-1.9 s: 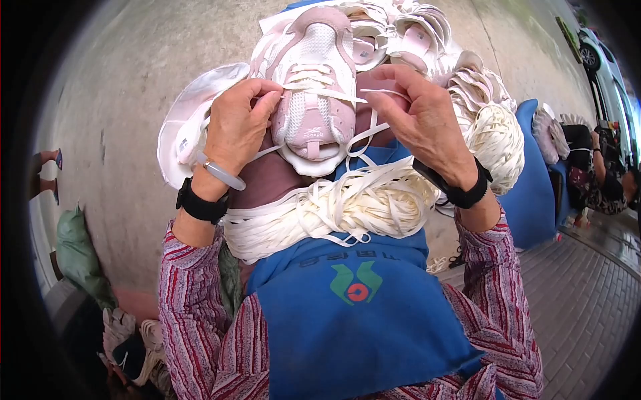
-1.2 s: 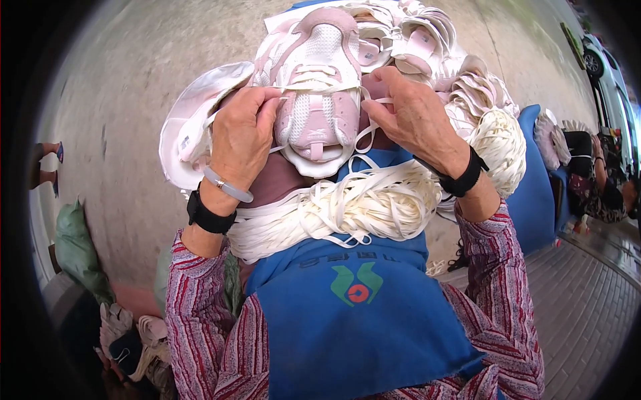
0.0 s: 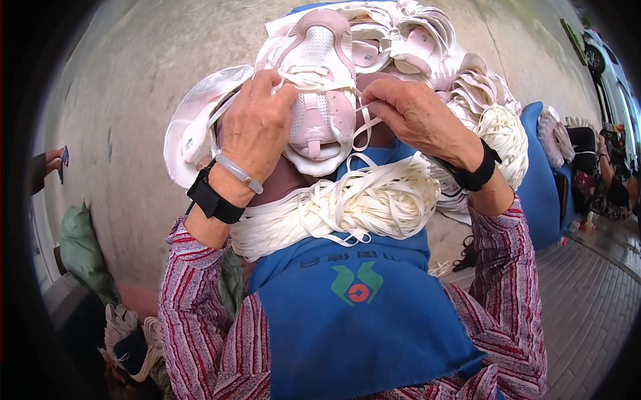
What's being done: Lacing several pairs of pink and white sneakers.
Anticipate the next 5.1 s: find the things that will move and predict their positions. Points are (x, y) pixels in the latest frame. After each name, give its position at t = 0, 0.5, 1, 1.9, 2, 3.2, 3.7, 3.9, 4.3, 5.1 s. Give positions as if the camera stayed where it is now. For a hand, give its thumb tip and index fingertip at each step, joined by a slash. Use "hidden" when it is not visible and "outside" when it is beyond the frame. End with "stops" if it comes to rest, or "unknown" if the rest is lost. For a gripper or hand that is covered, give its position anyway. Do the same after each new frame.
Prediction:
white flat shoelace: (317, 86) (314, 88) (326, 87) (313, 79) (312, 78) (312, 81) (313, 98) (304, 107) (306, 97) (303, 94)
left hand: (283, 104)/(289, 94) (347, 201)/(357, 196) (343, 178)/(337, 177) (325, 109)/(328, 101) (325, 109)/(328, 99) (314, 127)/(314, 131) (279, 388)/(299, 391) (215, 247)/(248, 255) (306, 124)/(330, 147) (294, 141)/(307, 167)
right hand: (374, 104)/(371, 102) (379, 89)/(373, 85) (519, 38)/(512, 28) (345, 101)/(348, 97) (346, 101)/(349, 97) (346, 131)/(347, 97) (298, 214)/(281, 200) (272, 292)/(273, 273) (289, 316)/(291, 301) (327, 96)/(330, 86)

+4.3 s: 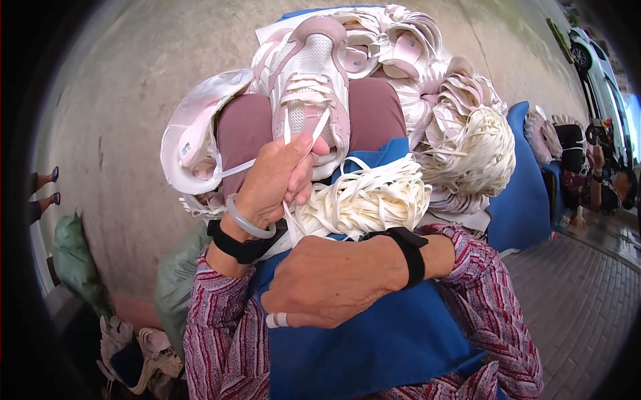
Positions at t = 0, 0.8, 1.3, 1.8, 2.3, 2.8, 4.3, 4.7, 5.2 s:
white flat shoelace: (306, 102) (302, 99) (304, 99) (310, 98) (315, 98) (311, 99) (310, 100) (311, 99) (308, 85)
left hand: (305, 127)/(327, 150) (293, 144)/(306, 169) (265, 147)/(275, 180) (339, 181)/(334, 200) (294, 97)/(294, 88) (282, 114)/(269, 132) (275, 156)/(312, 171) (256, 163)/(281, 179) (84, 200)/(90, 203)
right hand: (292, 315)/(293, 299) (324, 101)/(327, 91) (347, 112)/(352, 105) (310, 142)/(300, 154) (309, 146)/(315, 166) (327, 146)/(332, 148) (297, 209)/(315, 208) (315, 191)/(310, 165) (517, 66)/(497, 64)

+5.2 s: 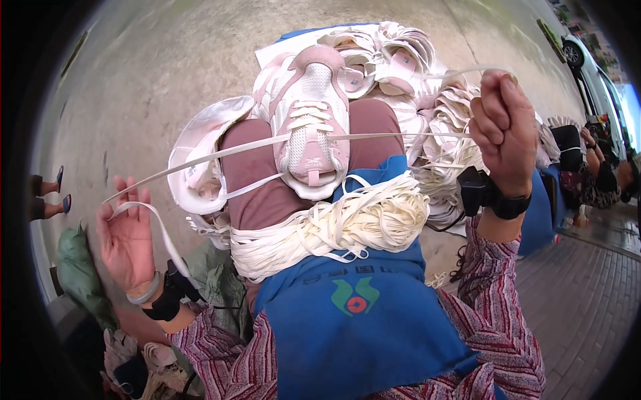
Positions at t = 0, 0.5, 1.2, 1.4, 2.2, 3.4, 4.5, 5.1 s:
white flat shoelace: (309, 124) (335, 139) (328, 137) (311, 125) (313, 125) (314, 127) stops
left hand: (96, 220)/(102, 224) (71, 251)/(69, 237) (70, 253)/(65, 224) (119, 202)/(127, 179) (297, 151)/(293, 146) (293, 145)/(290, 142) (291, 143)/(284, 144) (293, 144)/(290, 150)
right hand: (504, 84)/(484, 85) (557, 102)/(542, 92) (501, 140)/(465, 150) (374, 176)/(348, 177) (329, 164)/(324, 179) (326, 171)/(332, 190) stops

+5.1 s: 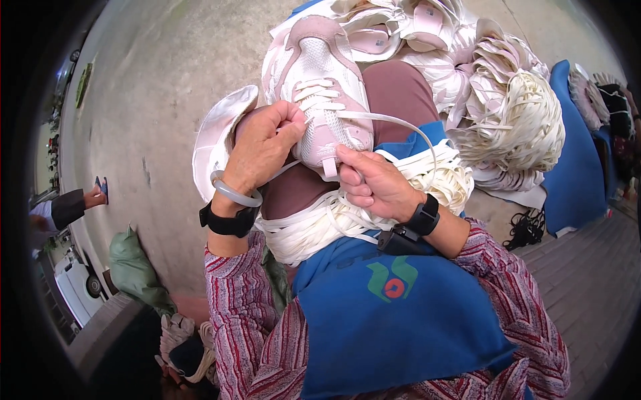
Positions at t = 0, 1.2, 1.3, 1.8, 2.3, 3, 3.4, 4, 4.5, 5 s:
pink and white sneaker upper: (319, 95) (318, 93) (316, 96) (310, 99) (307, 99) (305, 88) (306, 83) (306, 87) stops
white flat shoelace: (317, 102) (317, 101) (315, 102) (312, 101) (311, 102) (308, 109) (307, 104) (305, 108) stops
left hand: (300, 122)/(300, 128) (306, 124)/(300, 116) (301, 120)/(291, 115) (317, 172)/(330, 164) (312, 160)/(323, 157) (333, 138)/(346, 145) stops
right hand: (340, 145)/(349, 167) (337, 148)/(348, 170) (337, 149)/(348, 171) (349, 126)/(346, 116) (340, 117)/(340, 107) (335, 115)/(331, 103) (327, 119)/(328, 108) (333, 128)/(334, 120) (330, 117)/(328, 106) (339, 120)/(330, 112)

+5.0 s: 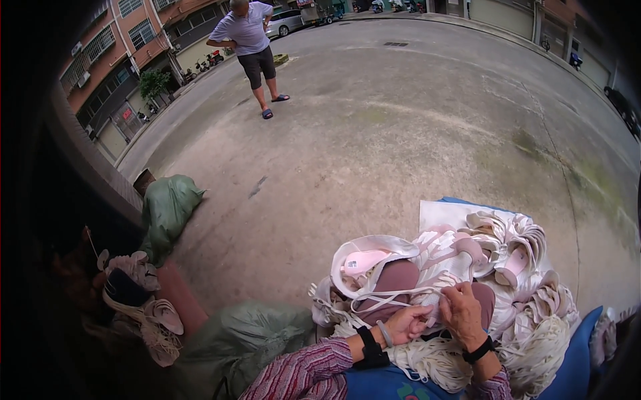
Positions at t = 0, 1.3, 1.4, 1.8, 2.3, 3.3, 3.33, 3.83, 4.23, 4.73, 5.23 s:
white flat shoelace: (436, 283) (443, 282) (441, 281) (441, 285) (440, 282) (449, 292) (447, 291) stops
left hand: (428, 306)/(432, 313) (433, 303)/(437, 311) (429, 300)/(432, 310) (425, 301)/(430, 311) (424, 299)/(430, 310) (482, 350)/(477, 363) (488, 362)/(479, 373) (434, 329)/(430, 327) (427, 291)/(434, 285) (430, 287)/(435, 283) (433, 290)/(434, 285)
right hand: (446, 300)/(445, 293) (450, 296)/(447, 288) (449, 293)/(449, 286) (451, 300)/(453, 294) (446, 303)/(451, 296) (511, 376)/(504, 378) (515, 364)/(508, 366) (460, 323)/(463, 320) (452, 311)/(458, 304) (449, 311)/(452, 306) (447, 308)/(452, 305)

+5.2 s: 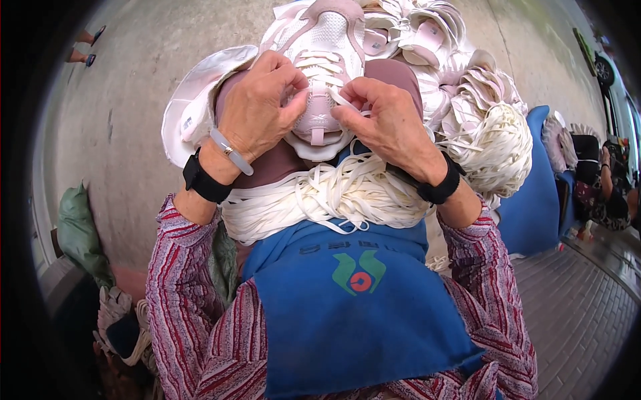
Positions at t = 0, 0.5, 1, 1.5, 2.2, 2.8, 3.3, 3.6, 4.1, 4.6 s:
left hand: (301, 92)/(300, 85) (299, 93)/(301, 89) (292, 113)/(308, 96) (291, 140)/(289, 126) (284, 133)/(293, 136) (298, 132)/(307, 132) (302, 128)/(312, 124) (301, 122)/(313, 113) (301, 106)/(319, 98) (305, 88)/(321, 85)
right hand: (340, 110)/(348, 103) (352, 126)/(354, 123) (387, 119)/(385, 113) (384, 115)/(384, 97) (426, 59)/(424, 59) (346, 92)/(346, 90) (348, 90)/(351, 89) stops

